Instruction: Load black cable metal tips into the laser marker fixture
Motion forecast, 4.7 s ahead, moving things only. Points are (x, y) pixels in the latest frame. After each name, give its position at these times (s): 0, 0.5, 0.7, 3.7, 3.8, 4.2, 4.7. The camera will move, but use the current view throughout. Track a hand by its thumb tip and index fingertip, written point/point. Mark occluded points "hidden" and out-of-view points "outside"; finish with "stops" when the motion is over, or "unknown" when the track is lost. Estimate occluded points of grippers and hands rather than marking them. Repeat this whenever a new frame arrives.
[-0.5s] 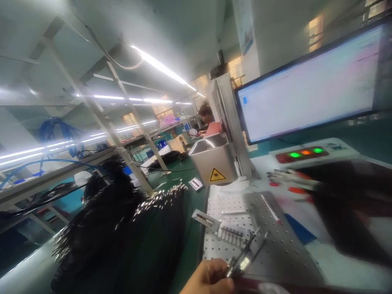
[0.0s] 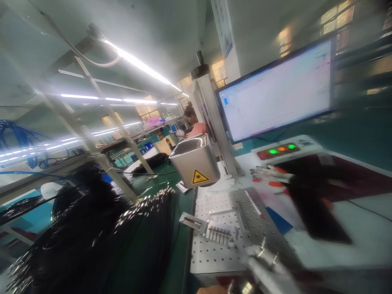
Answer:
bunch of black cables with metal tips: (239, 276) (249, 288) (249, 287) (249, 275) (249, 275) (221, 248) (218, 243)

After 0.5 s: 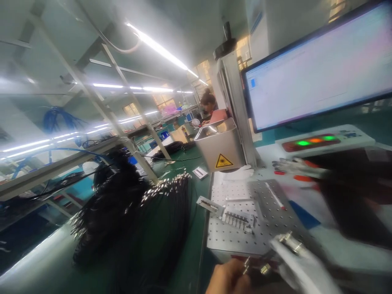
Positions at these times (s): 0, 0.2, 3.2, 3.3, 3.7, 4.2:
bunch of black cables with metal tips: (265, 266) (265, 266) (265, 256) (265, 255) (238, 228) (234, 224)
left hand: (253, 281)/(250, 281) (249, 279)/(253, 270) (272, 265)/(270, 276) (270, 267)/(266, 277) (243, 241)/(237, 246) (235, 233)/(235, 242)
right hand: (266, 238)/(269, 243) (265, 236)/(268, 240) (268, 236)/(262, 235) (269, 235)/(261, 234) (263, 232)/(262, 223) (252, 227)/(251, 219)

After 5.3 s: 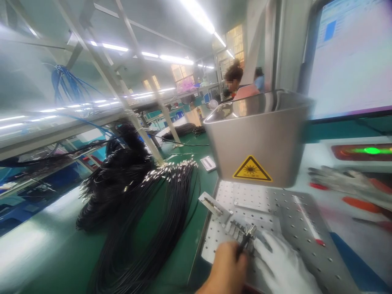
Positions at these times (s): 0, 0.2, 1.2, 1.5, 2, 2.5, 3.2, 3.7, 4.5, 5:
bunch of black cables with metal tips: (244, 243) (244, 239) (245, 240) (245, 240) (244, 241) (237, 237) stops
right hand: (267, 255)/(259, 241) (266, 255)/(258, 242) (261, 254)/(255, 246) (260, 254)/(255, 244) (261, 252)/(254, 245) (260, 251)/(253, 242) (256, 249)/(250, 239) (258, 253)/(250, 241) (264, 253)/(253, 241) (263, 253)/(250, 240)

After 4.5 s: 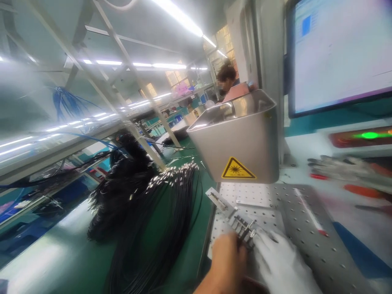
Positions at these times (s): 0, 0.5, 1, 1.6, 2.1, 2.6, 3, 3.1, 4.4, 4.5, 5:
left hand: (240, 245)/(241, 249) (243, 245)/(238, 253) (245, 247)/(242, 255) (247, 247)/(253, 258) (242, 247)/(246, 254) (236, 237)/(235, 248) (236, 240)/(234, 246) (236, 241)/(234, 247) (235, 241)/(231, 248) (229, 233)/(228, 243) (230, 233)/(229, 241)
right hand: (268, 249)/(256, 238) (268, 249)/(254, 237) (267, 250)/(255, 239) (266, 251)/(255, 240) (267, 250)/(252, 235) (267, 248)/(251, 236) (269, 253)/(250, 236) (269, 254)/(251, 236) (268, 253)/(247, 231) stops

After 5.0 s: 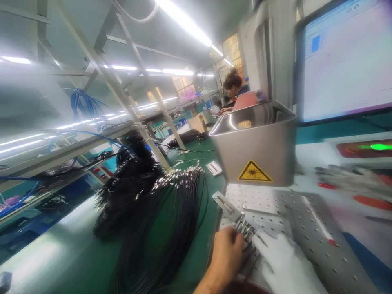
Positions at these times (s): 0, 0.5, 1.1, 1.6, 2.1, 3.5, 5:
left hand: (237, 236)/(237, 244) (242, 238)/(243, 246) (242, 240)/(244, 248) (233, 236)/(234, 242) (238, 239)/(235, 243) (241, 241)/(237, 240) (230, 242)/(235, 243)
right hand: (274, 259)/(254, 238) (273, 258)/(254, 236) (271, 256)/(251, 234) (270, 255)/(247, 232) (271, 255)/(249, 233) (262, 244)/(245, 229) (264, 243)/(245, 229)

